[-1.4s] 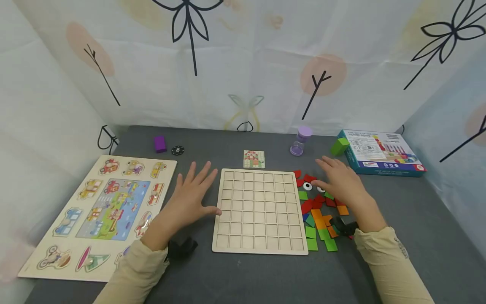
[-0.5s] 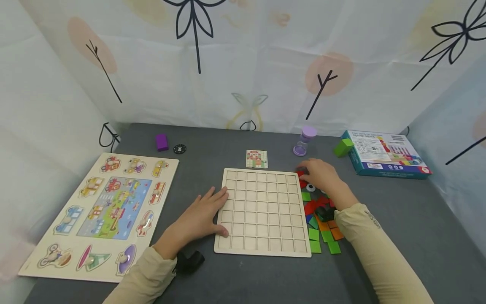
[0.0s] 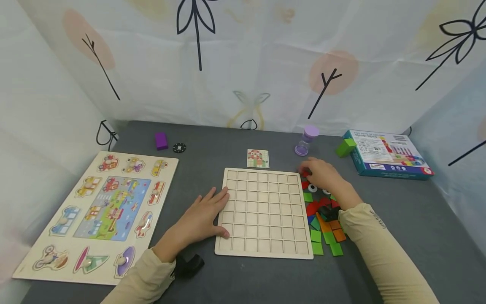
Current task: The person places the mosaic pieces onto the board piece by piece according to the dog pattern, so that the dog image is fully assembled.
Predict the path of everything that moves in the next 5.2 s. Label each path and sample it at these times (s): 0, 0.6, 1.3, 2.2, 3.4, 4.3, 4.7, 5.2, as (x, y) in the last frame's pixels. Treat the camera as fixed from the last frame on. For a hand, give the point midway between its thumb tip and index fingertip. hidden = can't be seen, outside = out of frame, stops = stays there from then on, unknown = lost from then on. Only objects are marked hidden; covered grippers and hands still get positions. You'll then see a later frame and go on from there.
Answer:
red quarter-circle tile: (305, 172) (297, 166) (246, 170) (241, 175) stops
right hand: (300, 176) (289, 168) (241, 173) (235, 179) (311, 193) (341, 199) (348, 203) (346, 199)

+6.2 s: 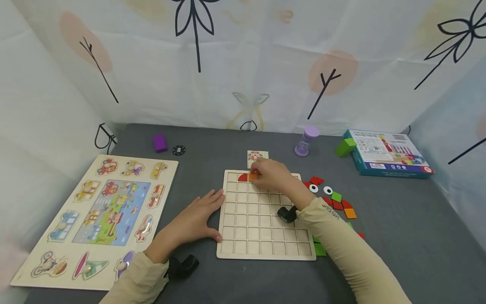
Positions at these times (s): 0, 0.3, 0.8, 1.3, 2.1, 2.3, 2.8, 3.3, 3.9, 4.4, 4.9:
red quarter-circle tile: (317, 181) (317, 181) (317, 181) (317, 181) (314, 175) (312, 174) (275, 172) (263, 176) stops
right hand: (249, 178) (252, 176) (322, 185) (316, 182) (306, 178) (306, 177) (269, 174) (258, 179) (283, 173) (309, 183) (300, 186)

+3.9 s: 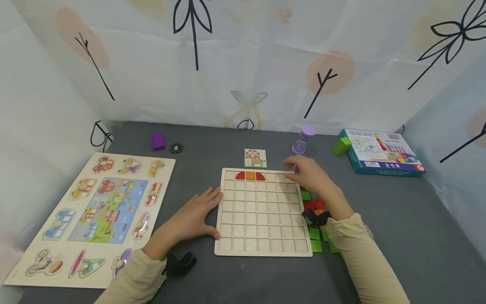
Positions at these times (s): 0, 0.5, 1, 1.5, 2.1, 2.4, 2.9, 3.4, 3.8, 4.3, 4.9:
red quarter-circle tile: (303, 183) (303, 183) (302, 182) (303, 182) (305, 180) (305, 179) (304, 179) (264, 173) (234, 181) (228, 183) (229, 184)
right hand: (280, 172) (305, 181) (296, 184) (298, 184) (300, 182) (298, 180) (301, 180) (261, 178) (231, 183) (224, 186) (266, 178)

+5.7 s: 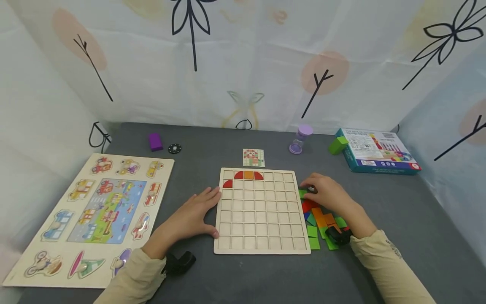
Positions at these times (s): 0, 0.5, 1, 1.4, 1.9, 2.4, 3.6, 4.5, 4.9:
green square tile: (303, 193) (305, 192) (254, 184) (229, 193) stops
red quarter-circle tile: (319, 197) (319, 197) (319, 197) (319, 197) (319, 197) hidden (318, 195) (280, 188) (230, 201)
right hand: (298, 193) (299, 194) (248, 188) (223, 194) (221, 195) (296, 188) (316, 197) (274, 193) (226, 202)

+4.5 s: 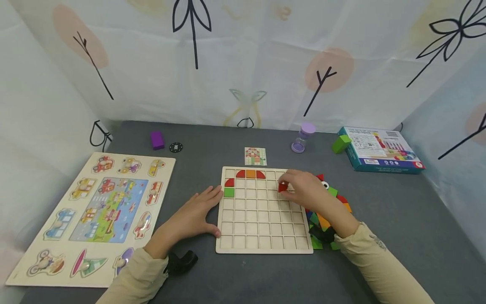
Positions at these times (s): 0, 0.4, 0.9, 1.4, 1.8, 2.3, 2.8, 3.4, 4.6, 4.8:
red quarter-circle tile: (283, 187) (232, 200) (227, 203) stops
round white eye tile: (315, 184) (315, 184) (315, 184) (315, 184) (315, 184) (312, 181) (269, 177) (240, 181) stops
right hand: (276, 192) (228, 202) (223, 203) (248, 188) (302, 181) (306, 183) (263, 182) (234, 184) (320, 178) (319, 178)

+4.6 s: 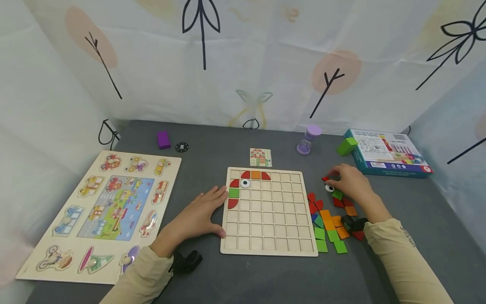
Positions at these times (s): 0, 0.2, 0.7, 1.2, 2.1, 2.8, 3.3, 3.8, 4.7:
small red triangle tile: (325, 179) (324, 178) (317, 176) (262, 180) (256, 186) stops
round white eye tile: (330, 187) (330, 187) (330, 187) (330, 187) (330, 187) (330, 187) (329, 188) (288, 184) (267, 185)
right hand: (325, 180) (324, 180) (313, 178) (259, 183) (266, 182) (330, 190) (323, 189) (282, 186) (261, 187)

